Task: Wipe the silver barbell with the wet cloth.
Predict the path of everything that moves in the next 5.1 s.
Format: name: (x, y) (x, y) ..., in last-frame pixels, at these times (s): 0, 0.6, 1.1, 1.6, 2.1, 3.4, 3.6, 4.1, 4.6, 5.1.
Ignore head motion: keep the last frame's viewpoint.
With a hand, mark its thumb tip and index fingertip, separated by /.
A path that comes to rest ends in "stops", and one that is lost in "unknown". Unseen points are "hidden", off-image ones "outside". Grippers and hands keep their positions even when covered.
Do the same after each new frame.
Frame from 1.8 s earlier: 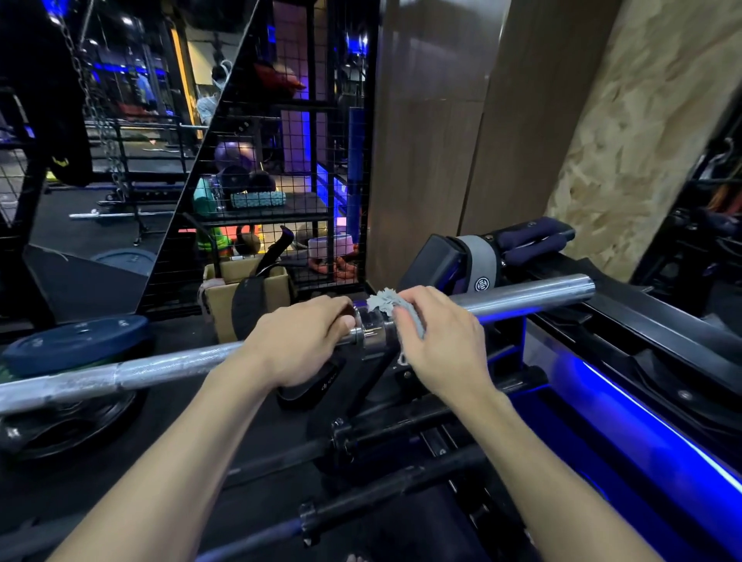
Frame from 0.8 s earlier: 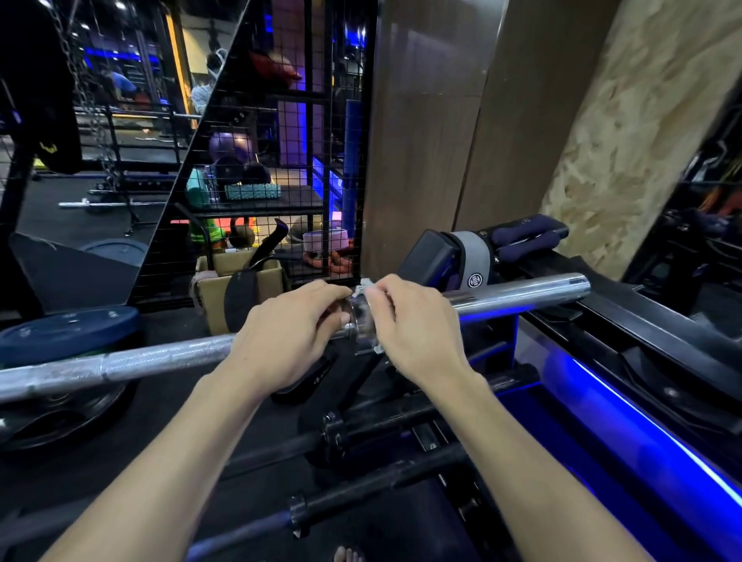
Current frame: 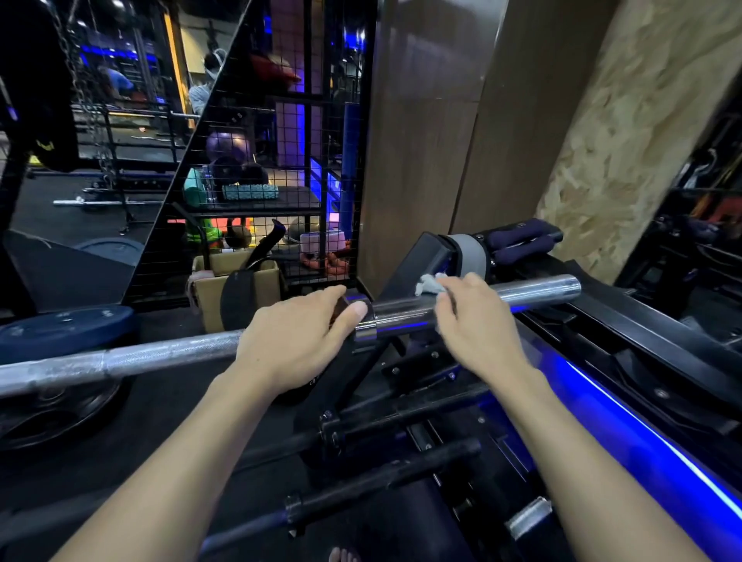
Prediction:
light grey cloth: (430, 285) (386, 295) (392, 295) (377, 301) (396, 303) (379, 312) (449, 295) (431, 294) (449, 296) (450, 294)
left hand: (360, 303)/(348, 286) (378, 336)/(350, 299) (379, 340)/(350, 295) (375, 320)/(350, 287) (378, 340)/(350, 294) (374, 350)/(351, 289) (372, 352)/(349, 289) (378, 323)/(347, 297) (372, 315)/(342, 295) (378, 346)/(346, 291)
right hand: (442, 289)/(434, 281) (391, 302)/(380, 286) (398, 314)/(391, 290) (404, 360)/(387, 296) (415, 333)/(412, 290) (393, 325)/(374, 291) (471, 304)/(452, 281) (454, 305)/(434, 281) (468, 318)/(458, 283) (471, 320)/(454, 281)

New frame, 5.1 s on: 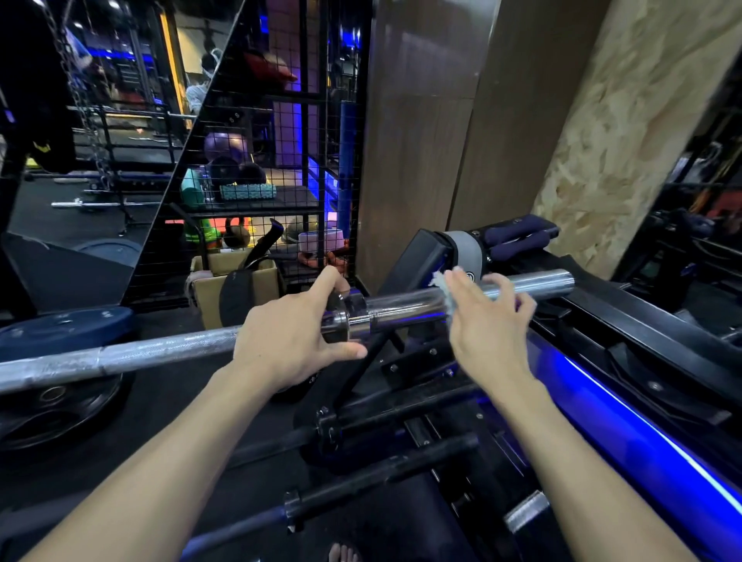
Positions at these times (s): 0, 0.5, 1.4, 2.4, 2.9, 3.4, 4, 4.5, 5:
light grey cloth: (444, 290) (429, 288) (444, 286) (423, 288) (460, 279) (459, 280) (455, 283) (485, 281) (510, 278)
silver barbell: (334, 320) (334, 319) (335, 320) (352, 317) (351, 315) (347, 317) (343, 315) (338, 315) (335, 318)
left hand: (371, 342)/(339, 288) (370, 315)/(347, 278) (372, 345)/(346, 289) (425, 299)/(414, 284) (427, 322)/(417, 281) (419, 330)/(414, 284) (412, 315)/(414, 302) (411, 308)/(410, 281) (431, 313)/(419, 284)
right hand: (464, 315)/(447, 277) (450, 315)/(439, 278) (465, 304)/(449, 274) (439, 331)/(434, 290) (460, 313)/(463, 275) (458, 314)/(465, 276) (461, 321)/(463, 277) (486, 310)/(493, 271) (503, 308)/(519, 271)

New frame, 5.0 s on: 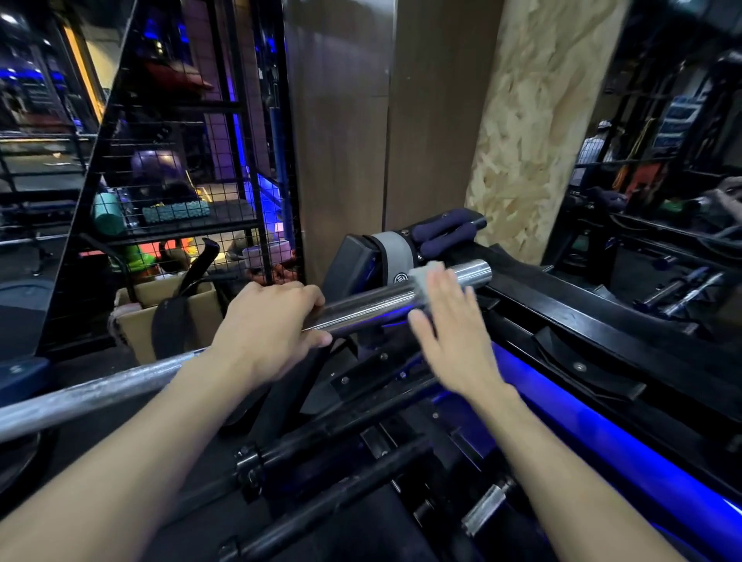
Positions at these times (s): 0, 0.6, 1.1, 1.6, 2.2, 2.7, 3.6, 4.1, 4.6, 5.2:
light grey cloth: (422, 279) (408, 281) (401, 281) (372, 292) (365, 302) (338, 317) (349, 298) (365, 295) (377, 298) (407, 283)
left hand: (336, 330)/(323, 298) (327, 317)/(321, 305) (325, 316)/(320, 315) (343, 329)/(338, 294) (334, 327)/(329, 304) (332, 322)/(328, 311) (340, 313)/(336, 295) (337, 340)/(331, 298) (337, 334)/(324, 300) (336, 332)/(326, 302)
right hand: (416, 312)/(432, 270) (397, 299)/(416, 264) (393, 303)/(407, 267) (361, 332)/(377, 283) (363, 354)/(374, 297) (338, 365)/(348, 303) (344, 359)/(361, 295) (357, 334)/(369, 285) (375, 326)/(385, 279) (393, 309)/(414, 268)

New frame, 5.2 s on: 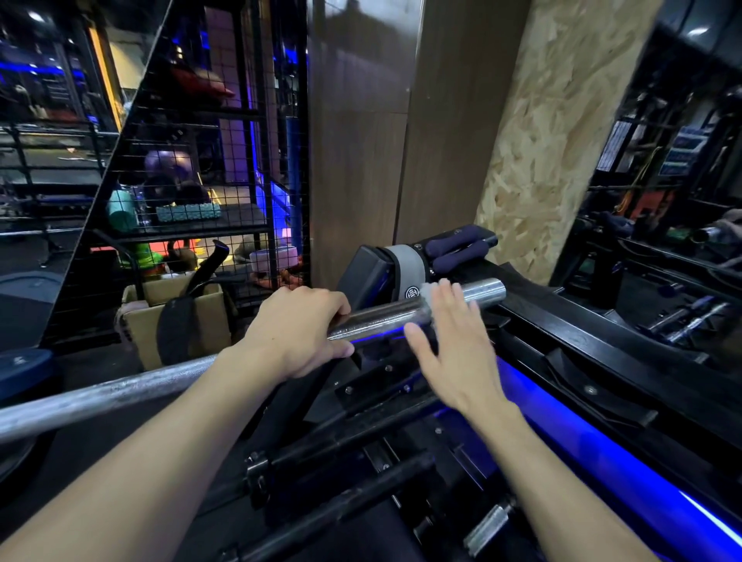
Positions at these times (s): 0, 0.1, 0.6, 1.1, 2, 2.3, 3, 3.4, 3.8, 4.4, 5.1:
light grey cloth: (427, 298) (378, 309) (402, 303) (396, 317) (345, 315) (407, 302) (411, 314) (402, 314) (381, 317) (448, 298) (381, 316)
left hand: (357, 342)/(347, 312) (356, 341)/(346, 311) (355, 339)/(349, 312) (353, 338)/(348, 314) (349, 335)/(332, 328) (351, 333)/(343, 307) (341, 353)/(336, 307) (342, 351)/(332, 313) (338, 345)/(329, 311) (340, 342)/(334, 317) (333, 338)/(326, 321)
right hand: (413, 323)/(433, 284) (363, 352)/(378, 300) (384, 337)/(408, 288) (380, 356)/(401, 298) (325, 377)/(353, 307) (382, 353)/(414, 293) (397, 339)/(414, 296) (408, 329)/(399, 299) (387, 340)/(382, 322) (463, 310)/(452, 290) (404, 344)/(383, 312)

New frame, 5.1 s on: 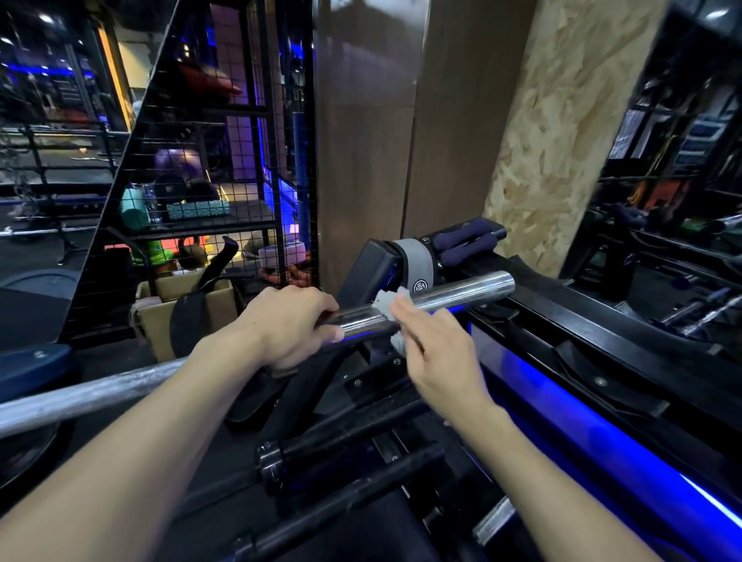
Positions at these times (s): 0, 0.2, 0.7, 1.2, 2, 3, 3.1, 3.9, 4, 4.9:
light grey cloth: (390, 307) (434, 298) (440, 301) (459, 298) (461, 286) (385, 303) (445, 290) (402, 301) (406, 300) (471, 283)
left hand: (343, 329)/(335, 313) (340, 328)/(329, 325) (340, 325)/(319, 333) (338, 323)/(321, 333) (340, 323)/(328, 320) (348, 345)/(335, 305) (350, 345)/(336, 311) (396, 337)/(380, 295) (403, 333)/(385, 296) (397, 323)/(381, 310)
right hand: (412, 335)/(391, 304) (451, 303)/(439, 278) (455, 303)/(442, 282) (468, 296)/(460, 288) (472, 274)/(481, 278) (398, 296)/(403, 298) (456, 279)/(464, 281) (412, 300)/(414, 295) (420, 299)/(420, 290) (477, 277)/(478, 273)

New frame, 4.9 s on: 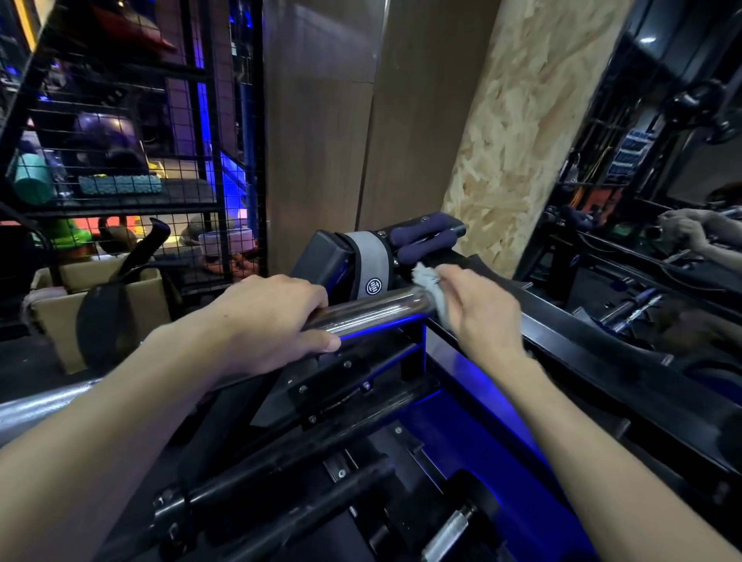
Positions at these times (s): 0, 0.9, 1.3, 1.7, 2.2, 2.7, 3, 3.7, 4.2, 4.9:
light grey cloth: (431, 289) (488, 285) (430, 291) (459, 289) (427, 297) (456, 285) (436, 296) (473, 315) (478, 287) (475, 282)
left hand: (341, 339)/(323, 322) (364, 336)/(353, 296) (369, 336)/(371, 289) (363, 330)/(358, 299) (355, 317)/(357, 298) (360, 322)/(349, 307) (365, 339)/(345, 302) (358, 328)/(337, 314) (360, 325)/(343, 315) (355, 317)/(333, 330)
right hand: (439, 282)/(439, 276) (505, 279)/(499, 276) (444, 288)/(437, 279) (470, 285)/(467, 282) (443, 298)/(440, 295) (469, 282)/(463, 274) (454, 297)/(447, 288) (483, 297)/(479, 293) (495, 285)/(489, 274) (489, 280)/(487, 274)

